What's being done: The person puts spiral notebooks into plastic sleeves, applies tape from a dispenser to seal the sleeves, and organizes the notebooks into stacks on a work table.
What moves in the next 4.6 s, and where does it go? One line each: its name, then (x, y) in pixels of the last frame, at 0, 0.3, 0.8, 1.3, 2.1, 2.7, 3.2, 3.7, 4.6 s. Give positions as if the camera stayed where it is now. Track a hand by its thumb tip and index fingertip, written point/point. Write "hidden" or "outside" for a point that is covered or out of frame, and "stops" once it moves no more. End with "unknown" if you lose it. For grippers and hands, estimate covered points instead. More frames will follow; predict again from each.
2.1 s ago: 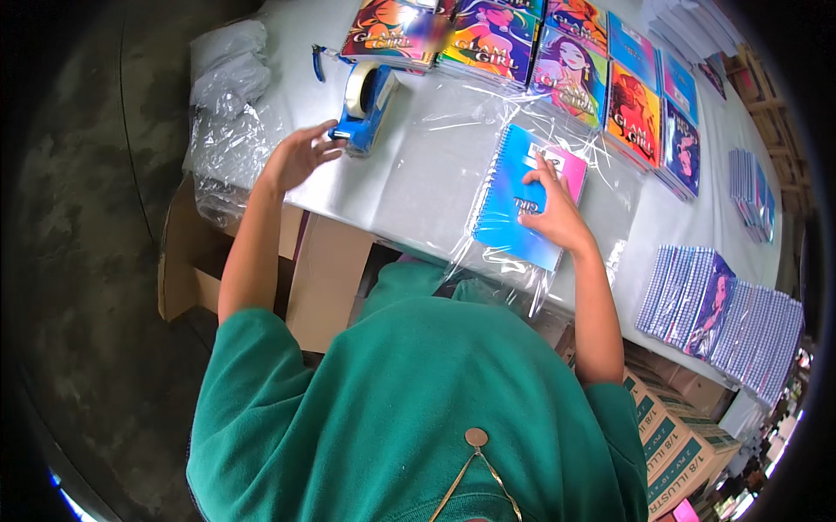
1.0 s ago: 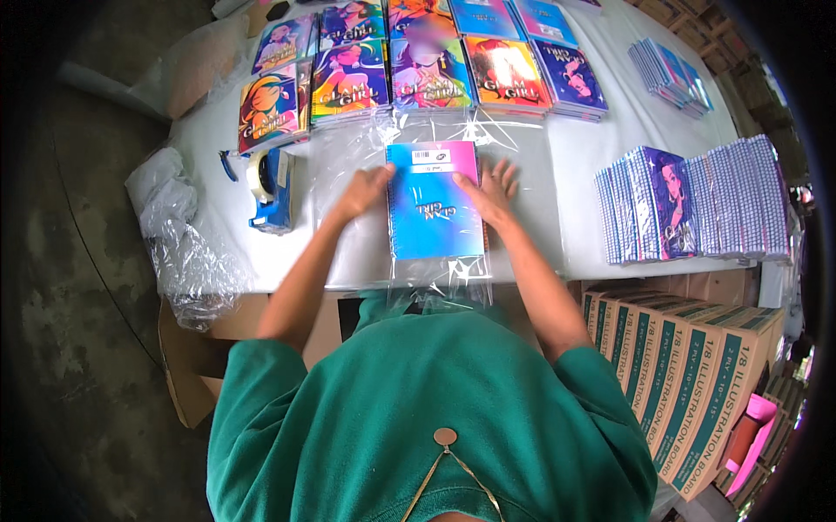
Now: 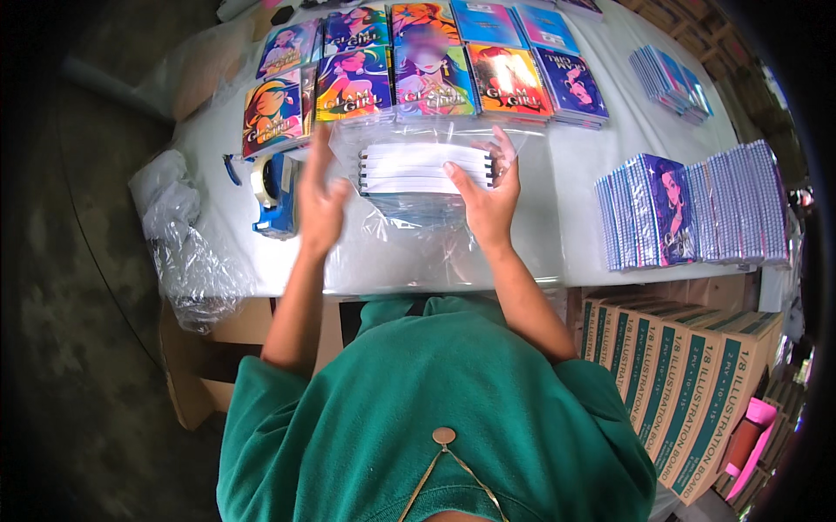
plastic-wrapped bundle of spiral notebooks: (426, 177) (429, 176) (427, 173) (427, 175) (424, 175) (426, 178) (426, 173) (379, 161) (412, 165)
left hand: (350, 174)/(321, 128) (395, 195)/(393, 175) (440, 206)/(414, 153) (411, 90)/(414, 64) (251, 212)/(251, 213) (235, 236)/(239, 239) (430, 206)/(421, 239) (428, 232)/(439, 227) (301, 151)/(295, 115)
right hand: (446, 166)/(492, 130) (462, 153)/(490, 133) (425, 210)/(427, 175) (433, 202)/(421, 179) (440, 204)/(436, 209) (442, 202)/(441, 212) (449, 209)/(430, 177) (407, 176)/(429, 104) (405, 261)/(391, 218)

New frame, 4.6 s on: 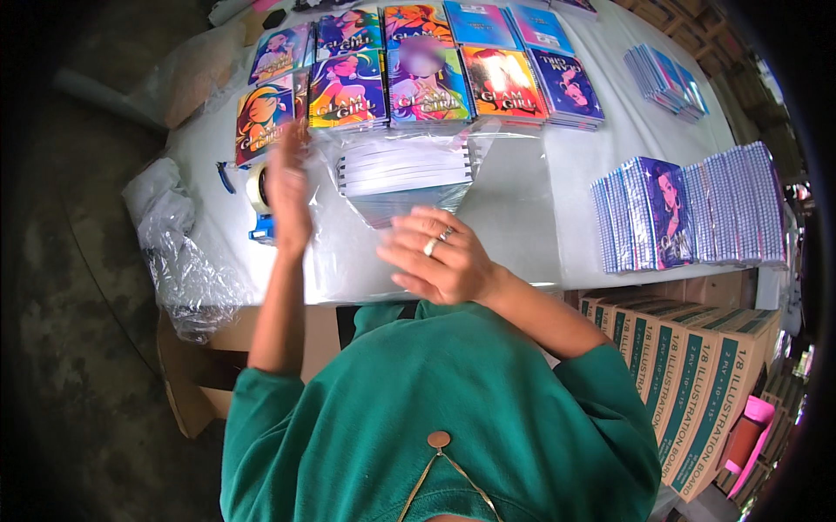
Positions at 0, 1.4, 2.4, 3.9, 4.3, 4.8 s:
plastic-wrapped bundle of spiral notebooks: (405, 176) (417, 171) (406, 177) (550, 209) (689, 217) (684, 211)
left hand: (293, 164)/(287, 125) (403, 151)/(408, 134) (256, 219)/(267, 219) (442, 219)/(462, 158) (641, 193)/(670, 179) (384, 227)/(363, 198)
right hand: (400, 273)/(385, 231) (417, 200)/(405, 173) (435, 199)/(429, 199) (577, 270)/(621, 199) (669, 282)/(698, 264) (489, 267)/(510, 236)

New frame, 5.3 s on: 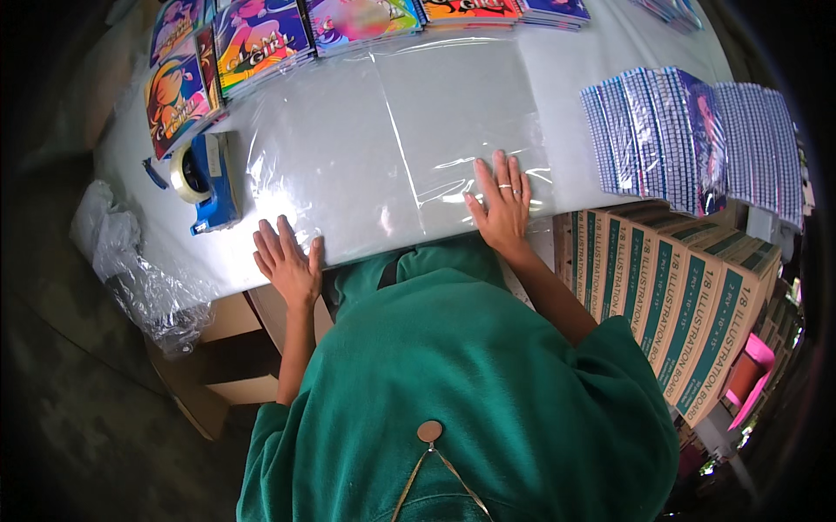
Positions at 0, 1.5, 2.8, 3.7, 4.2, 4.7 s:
purple notebook with blue-pink back: (554, 8) (413, 87) (430, 126) stops
light green notebook with purple-haired girl: (363, 18) (165, 116) (353, 133) hidden hidden hidden
red-orange Glam Girl notebook: (470, 8) (470, 8) (339, 17) (400, 80) stops
dark rainbow Glam Girl notebook: (263, 42) (263, 42) (156, 135) (330, 121) stops
orange and teal Glam Girl notebook: (178, 98) hidden hidden (180, 85) (390, 166) (390, 166)
left hand: (317, 241)/(279, 218) (227, 170)/(213, 152) (163, 201)/(157, 186) (195, 83)/(190, 91) (313, 140)/(335, 116) (172, 38)/(143, 56)
right hand: (469, 196)/(482, 163) (487, 44)/(468, 24) (434, 40)/(409, 10) (465, 123)/(468, 87) (488, 37)/(487, 15) outside

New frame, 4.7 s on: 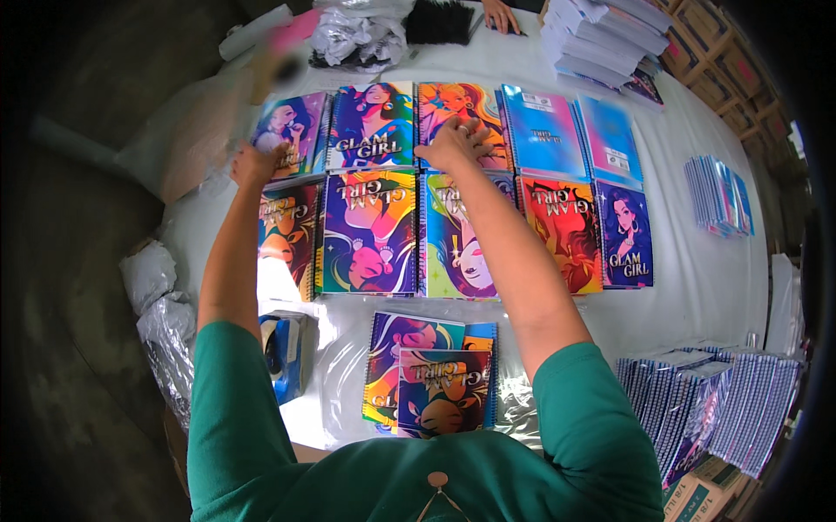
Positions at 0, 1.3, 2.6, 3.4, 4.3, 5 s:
lilac Glam Girl notebook: (287, 134) (380, 382) hidden hidden hidden hidden
orange-pink Glam Girl notebook: (461, 125) (481, 394) hidden hidden hidden hidden
teal and purple Glam Girl notebook: (372, 125) hidden (407, 387) (436, 463) hidden hidden
blue-pink spiral notebook: (543, 132) (543, 132) hidden (464, 387) hidden hidden
stack of spiral notebooks with blue-pink cover: hidden hidden hidden hidden (426, 386) (428, 430)
left hand: (279, 143)/(246, 141) (355, 394)/(355, 386) (359, 372)/(320, 342) (416, 404)/(380, 398) (396, 386)/(369, 344) (387, 442)/(357, 380)
right hand: (421, 149)/(465, 115) (513, 362)/(488, 361) (542, 286)/(535, 264) (551, 416)/(555, 411) (449, 409)/(469, 373) (460, 504)/(489, 439)

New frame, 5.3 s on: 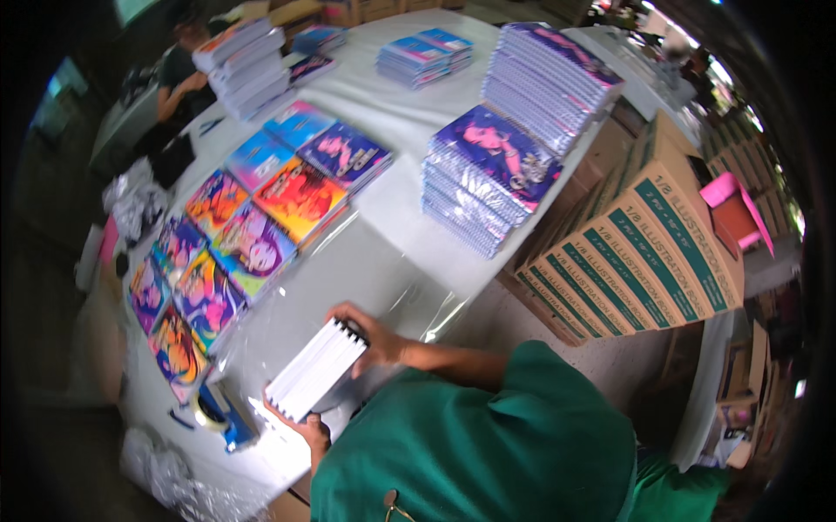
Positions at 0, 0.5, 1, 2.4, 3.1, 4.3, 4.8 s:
stack of spiral notebooks with blue-pink cover: (316, 369) (325, 363) (316, 341) stops
clear plastic sheet: (333, 320) (333, 320) (333, 320) (340, 333) (340, 336) (340, 339) (338, 344)
left hand: (313, 413)/(274, 385) (342, 395)/(285, 380) (337, 380)/(311, 375) (279, 389)/(264, 386) (278, 391)/(257, 394) (265, 402)/(276, 409) (304, 408)/(271, 413)
right hand: (355, 378)/(333, 316) (361, 382)/(331, 313) (346, 364)/(345, 330) (397, 280)/(394, 270) (406, 277)/(405, 275) (399, 254)/(399, 257) (384, 270)/(382, 271)

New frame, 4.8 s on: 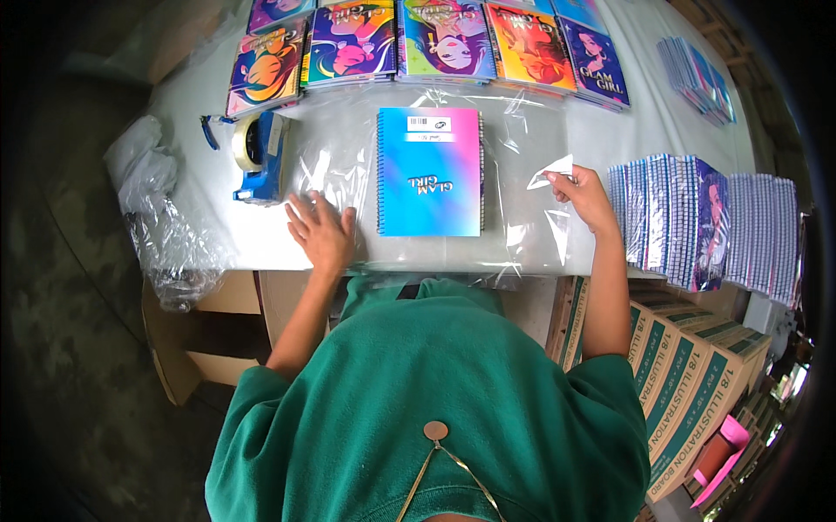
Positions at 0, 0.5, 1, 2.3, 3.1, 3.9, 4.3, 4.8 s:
left hand: (346, 210)/(310, 190) (333, 194)/(332, 193) (384, 184)/(373, 198) (442, 49)/(428, 44) (420, 163)/(412, 124) (453, 254)/(464, 240) (377, 261)/(384, 257) (252, 171)/(260, 178)
right hand: (550, 176)/(542, 174) (543, 178)/(538, 181) (510, 162)/(508, 170) (416, 178)/(424, 170) (419, 170)/(419, 168) (420, 184)/(423, 191) (433, 188)/(421, 178) (426, 184)/(418, 135)

